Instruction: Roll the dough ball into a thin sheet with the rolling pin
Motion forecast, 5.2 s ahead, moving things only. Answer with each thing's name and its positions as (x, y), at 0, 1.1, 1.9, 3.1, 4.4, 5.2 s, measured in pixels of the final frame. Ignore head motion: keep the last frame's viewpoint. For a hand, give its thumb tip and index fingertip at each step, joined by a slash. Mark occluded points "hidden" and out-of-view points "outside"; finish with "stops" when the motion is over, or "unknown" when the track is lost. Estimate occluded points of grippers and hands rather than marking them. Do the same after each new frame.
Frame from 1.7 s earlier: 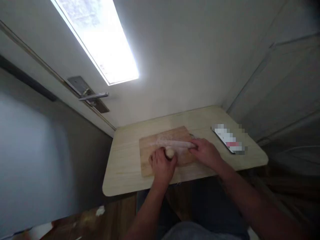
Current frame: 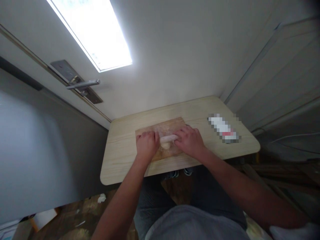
pale wooden rolling pin: (166, 139) (168, 137) (170, 142) (170, 146) (169, 140) (167, 136)
left hand: (157, 135)/(155, 138) (156, 131)/(153, 139) (158, 137)/(155, 144) (157, 140)/(154, 148) (157, 135)/(154, 143) (155, 131)/(152, 139)
right hand: (176, 139)/(174, 135) (180, 129)/(183, 134) (182, 133)/(184, 139) (181, 136)/(184, 142) (180, 133)/(183, 137) (178, 127)/(181, 133)

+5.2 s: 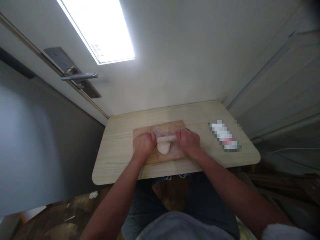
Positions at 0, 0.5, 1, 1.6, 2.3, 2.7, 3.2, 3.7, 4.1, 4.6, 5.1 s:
pale wooden rolling pin: (166, 139) (166, 138) (166, 141) (166, 141) (166, 144) (167, 144) (166, 146) (166, 146) (166, 149) (166, 150) (166, 152)
left hand: (153, 132)/(150, 140) (153, 133)/(150, 140) (153, 135)/(150, 142) (153, 136)/(149, 142) (153, 140)/(150, 146) (154, 142)/(150, 145) (153, 141)/(150, 148) (153, 141)/(150, 147) (153, 143)/(149, 149) (153, 144)/(150, 150) (152, 147)/(150, 152)
right hand: (178, 130)/(181, 137) (178, 130)/(181, 136) (179, 132)/(181, 138) (179, 133)/(181, 139) (178, 136)/(179, 141) (180, 136)/(182, 142) (179, 139)/(182, 144) (179, 139)/(182, 144) (178, 141)/(182, 146) (178, 142)/(181, 147) (178, 144)/(181, 149)

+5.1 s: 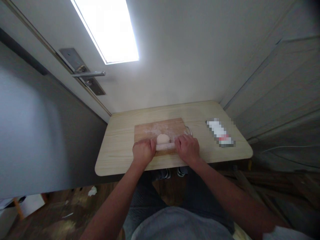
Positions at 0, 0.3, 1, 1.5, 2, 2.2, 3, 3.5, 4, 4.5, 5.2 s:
pale wooden rolling pin: (165, 147) (165, 147) (165, 144) (165, 144) (165, 140) (165, 141) (165, 139) (165, 138) (164, 137) (164, 136) (164, 134)
left hand: (152, 141)/(150, 147) (153, 141)/(151, 147) (153, 138)/(150, 144) (154, 138)/(150, 145) (153, 135)/(150, 141) (153, 135)/(150, 141) (154, 131)/(151, 138) (153, 132)/(150, 139) (152, 129)/(149, 137) (152, 130)/(149, 137) (154, 128)/(153, 126)
right hand: (177, 139)/(179, 144) (177, 140)/(179, 144) (177, 137)/(179, 141) (177, 137)/(179, 141) (177, 134)/(178, 138) (177, 134)/(178, 138) (178, 131)/(179, 135) (177, 132)/(178, 136) (176, 128)/(177, 133) stops

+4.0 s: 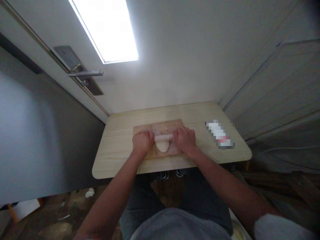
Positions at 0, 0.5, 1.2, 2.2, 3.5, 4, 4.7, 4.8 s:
pale wooden rolling pin: (163, 138) (164, 137) (163, 135) (162, 133) (165, 145) (163, 143) (168, 150) (169, 150)
left hand: (151, 130)/(148, 138) (152, 131)/(148, 137) (153, 129)/(152, 126) (151, 128)/(150, 128) (153, 143)/(152, 140) (154, 146)/(153, 144) (163, 141)/(157, 141) (165, 142)/(160, 139)
right hand: (176, 129)/(177, 134) (175, 129)/(177, 134) (175, 128)/(176, 132) (173, 126)/(174, 129) (177, 133)/(178, 137) (172, 126)/(172, 127) (181, 134)/(182, 139) (181, 134)/(182, 139)

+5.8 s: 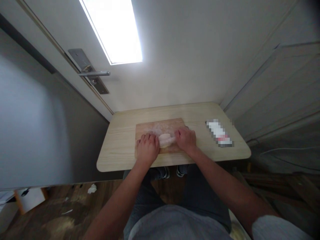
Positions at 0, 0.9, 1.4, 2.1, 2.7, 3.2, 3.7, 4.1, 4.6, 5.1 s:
pale wooden rolling pin: (166, 141) (168, 144) (167, 141) (166, 142) (166, 138) (166, 139) (166, 135) stops
left hand: (158, 140)/(156, 141) (158, 143)/(156, 145) (157, 139)/(155, 141) (157, 137)/(155, 140) (158, 133)/(154, 137) (157, 135)/(154, 139) (156, 132)/(154, 135) (156, 132)/(154, 136) (155, 129)/(153, 134) (155, 130)/(153, 134)

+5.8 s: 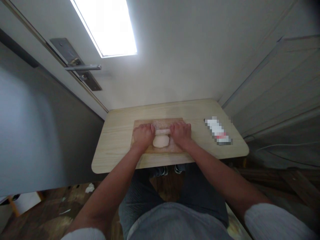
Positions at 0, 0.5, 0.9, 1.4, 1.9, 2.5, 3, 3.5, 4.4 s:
pale wooden rolling pin: (162, 131) (163, 134) (162, 137) (163, 140) (164, 141) (163, 144) (164, 144) (164, 145) (169, 150)
piece of dough: (161, 141) (161, 140) (162, 140) (162, 139) (162, 140) (162, 141) (162, 140) (162, 139) (167, 148)
left hand: (153, 127)/(150, 130) (153, 129)/(150, 133) (153, 131)/(151, 135) (153, 136)/(151, 139) (154, 138)/(151, 139) (155, 144)/(152, 142) (154, 140)/(152, 142) (155, 142)/(153, 142) (160, 147)/(157, 148)
right hand: (172, 125)/(174, 129) (174, 127)/(175, 131) (174, 130)/(175, 135) (175, 134)/(176, 139) (176, 136)/(177, 140) (176, 139)/(177, 141) (177, 138)/(177, 141) (175, 140)/(176, 142) (182, 143)/(182, 146)

